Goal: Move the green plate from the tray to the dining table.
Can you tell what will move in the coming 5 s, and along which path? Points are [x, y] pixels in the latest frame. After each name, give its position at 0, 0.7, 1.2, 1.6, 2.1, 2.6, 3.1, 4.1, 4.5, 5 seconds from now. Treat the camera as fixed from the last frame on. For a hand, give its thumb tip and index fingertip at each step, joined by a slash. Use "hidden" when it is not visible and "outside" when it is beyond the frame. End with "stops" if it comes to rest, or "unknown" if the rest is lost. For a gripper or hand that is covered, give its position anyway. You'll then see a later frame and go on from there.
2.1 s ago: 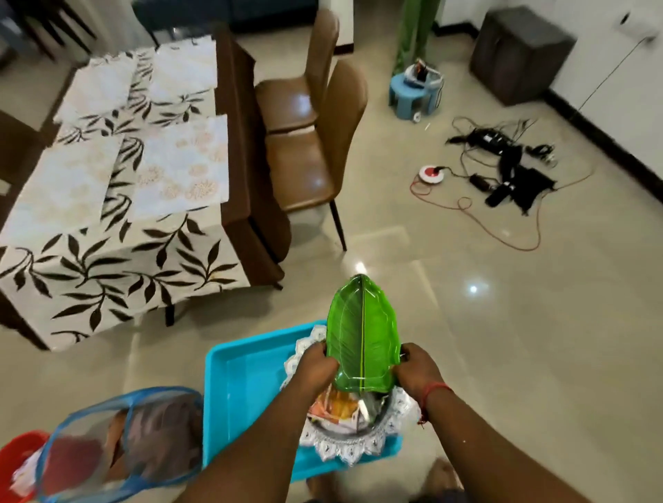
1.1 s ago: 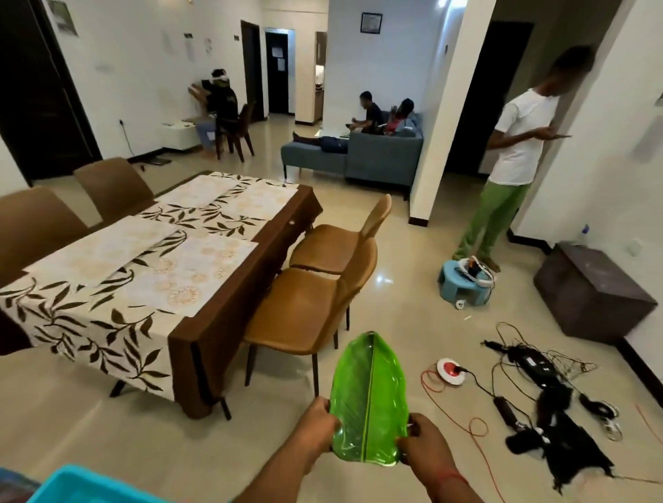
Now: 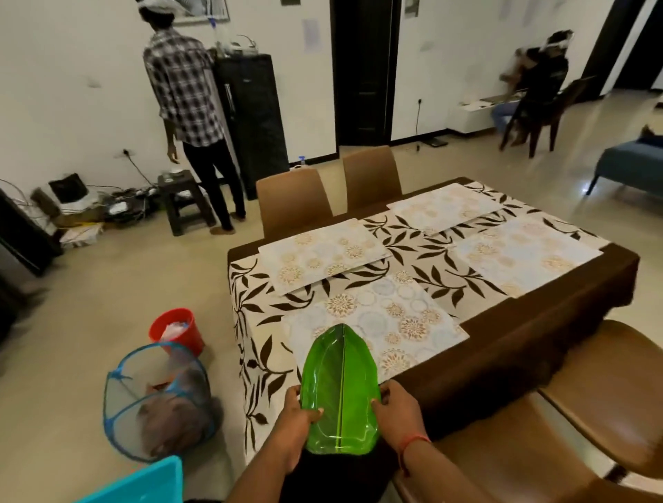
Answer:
green leaf-shaped plate: hidden [362, 327] [356, 335] [348, 335] stops
green leaf-shaped plate: [340, 391] [298, 320] [287, 325] [380, 344] outside outside outside outside outside [619, 198]
left hand: [320, 416]/[312, 392] [275, 314]/[275, 321] [264, 317]/[263, 323] [355, 330]/[353, 332] [644, 441]/[635, 446] outside outside outside outside [626, 204]/[625, 207]
right hand: [372, 403]/[378, 402] [369, 350]/[367, 349] [361, 351]/[366, 358] [404, 348]/[408, 357] outside outside outside outside outside [611, 193]/[609, 190]

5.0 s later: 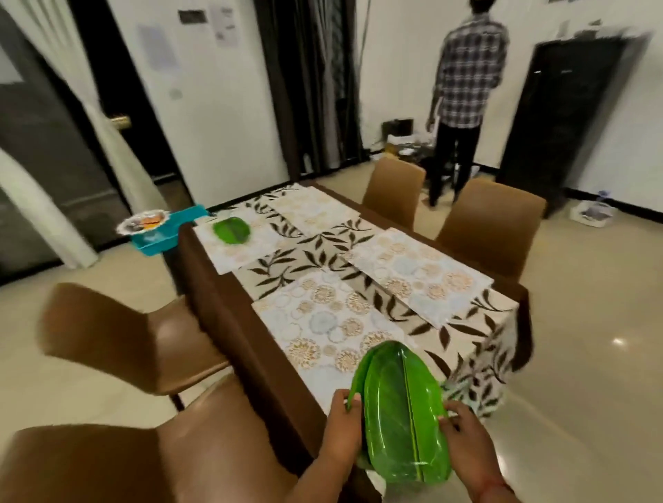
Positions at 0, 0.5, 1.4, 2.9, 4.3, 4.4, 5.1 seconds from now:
green leaf-shaped plate: hidden [335, 336] [325, 323] stops
green leaf-shaped plate: [401, 413] [284, 350] [316, 313] [421, 260] [607, 157] [597, 153] [498, 134]
left hand: [356, 394]/[360, 401] [259, 369]/[262, 374] [288, 356]/[291, 355] [390, 296]/[384, 298] [588, 166]/[589, 161] [580, 162]/[581, 158] [491, 144]/[488, 146]
right hand: [438, 423]/[437, 411] [359, 324]/[353, 318] [329, 310]/[334, 314] [428, 258]/[427, 261] [614, 171]/[611, 162] [605, 165]/[602, 157] [499, 145]/[493, 143]

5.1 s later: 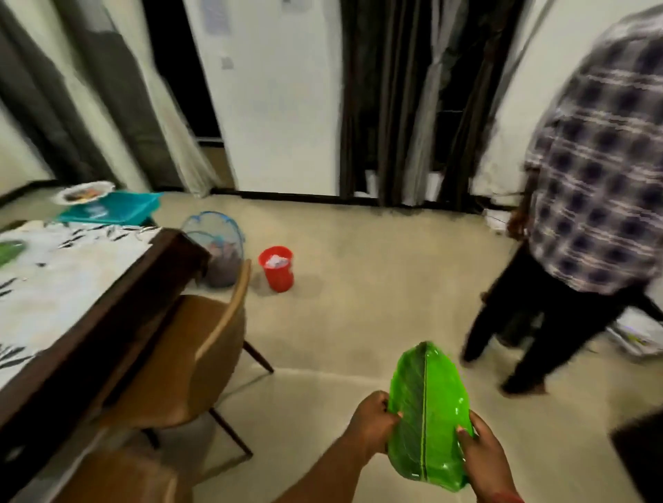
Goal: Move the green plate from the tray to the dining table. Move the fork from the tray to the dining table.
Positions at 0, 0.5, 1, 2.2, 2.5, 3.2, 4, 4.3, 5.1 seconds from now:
green leaf-shaped plate: [428, 417] [328, 243] [257, 198] [74, 269] [71, 280] [63, 288] stops
left hand: [401, 420]/[402, 413] [314, 252]/[314, 246] [250, 209]/[248, 206] [88, 258]/[87, 267] [87, 265]/[88, 273] [83, 208]/[53, 221] [230, 154]/[214, 156] [256, 145]/[243, 145] [180, 126]/[166, 127]
right hand: [457, 432]/[452, 410] [346, 246]/[343, 241] [273, 199]/[268, 196] [78, 254]/[66, 258] [65, 261]/[51, 270] [82, 203]/[64, 198] [233, 151]/[231, 145] [261, 143]/[259, 139] [189, 126]/[185, 125]

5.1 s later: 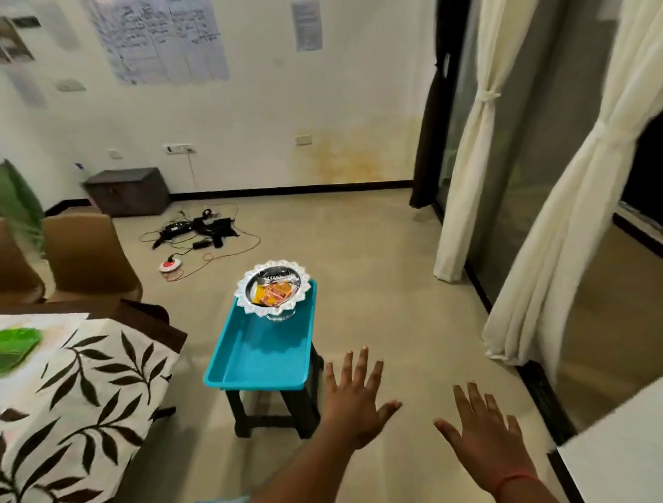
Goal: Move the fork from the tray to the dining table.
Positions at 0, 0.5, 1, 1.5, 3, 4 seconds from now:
silver fork: [278, 279] [278, 279] [278, 279] [271, 279] [244, 185] [151, 185]
left hand: [400, 400]/[382, 357] [334, 277]/[310, 270] [279, 262]/[258, 264] [264, 263]/[244, 281] [245, 176]/[246, 173] [154, 175]/[149, 175]
right hand: [438, 414]/[455, 382] [358, 270]/[359, 256] [295, 257]/[291, 252] [280, 270]/[278, 271] [252, 177]/[251, 179] [160, 176]/[163, 175]

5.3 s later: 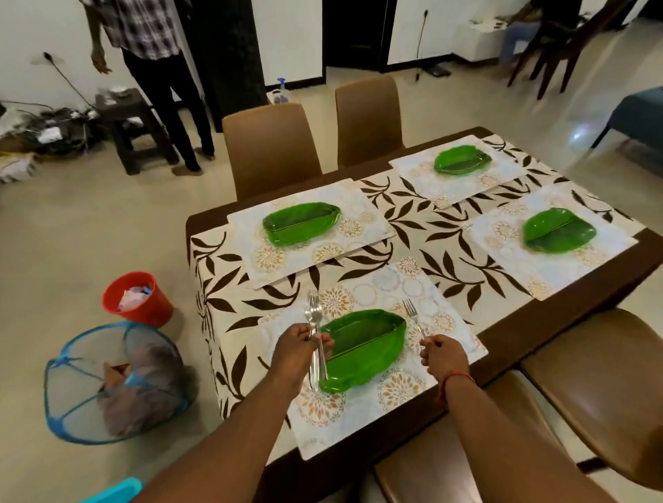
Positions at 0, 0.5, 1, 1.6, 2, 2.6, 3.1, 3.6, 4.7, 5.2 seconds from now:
silver fork: [417, 323] [411, 309] [414, 316] stops
silver fork: hidden hidden hidden hidden hidden hidden hidden hidden [632, 176] [532, 224]
silver fork: [316, 340] [294, 332] [369, 365] outside outside outside outside outside [648, 185] [630, 237]
left hand: [318, 339]/[319, 331] [296, 331]/[295, 324] [372, 368]/[373, 358] outside outside outside outside outside [643, 178]/[641, 181] [624, 232]/[623, 237]
right hand: [430, 346]/[421, 350] [424, 320]/[425, 328] [406, 367]/[401, 374] outside outside outside outside outside [641, 176]/[644, 173] [533, 210]/[536, 219]

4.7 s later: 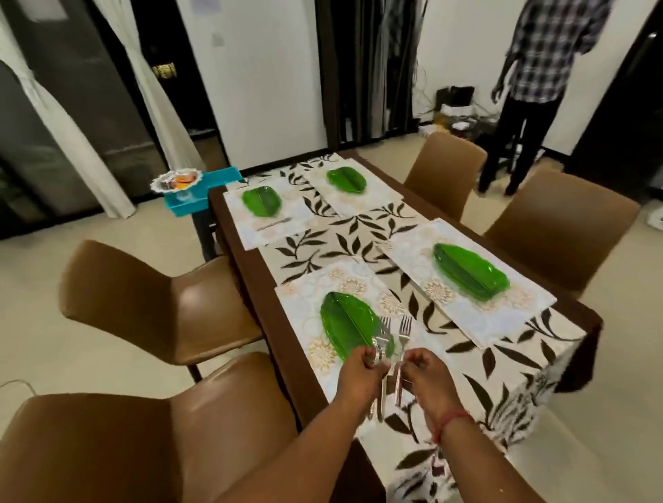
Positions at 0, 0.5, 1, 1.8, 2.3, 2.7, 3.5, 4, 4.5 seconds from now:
silver fork: [401, 358] [342, 279] [319, 283] [326, 285] stops
silver fork: hidden hidden hidden hidden hidden [645, 230] [453, 211] [438, 225] [496, 192]
silver fork: [379, 365] [301, 324] [292, 360] [477, 301] [618, 268] [614, 239] [472, 242] [509, 274] [513, 222]
left hand: [389, 359]/[380, 351] [306, 317]/[302, 316] [295, 350]/[285, 358] [480, 304]/[481, 297] [626, 279]/[621, 269] [620, 242]/[619, 236] [479, 244]/[474, 241] [508, 271]/[502, 274] [522, 211]/[517, 213]
right hand: [403, 372]/[401, 364] [358, 280]/[345, 279] [331, 277]/[323, 278] [475, 300]/[481, 303] [628, 268]/[620, 269] [616, 244]/[611, 245] [449, 223]/[446, 226] [430, 230]/[424, 234] [510, 224]/[515, 228]

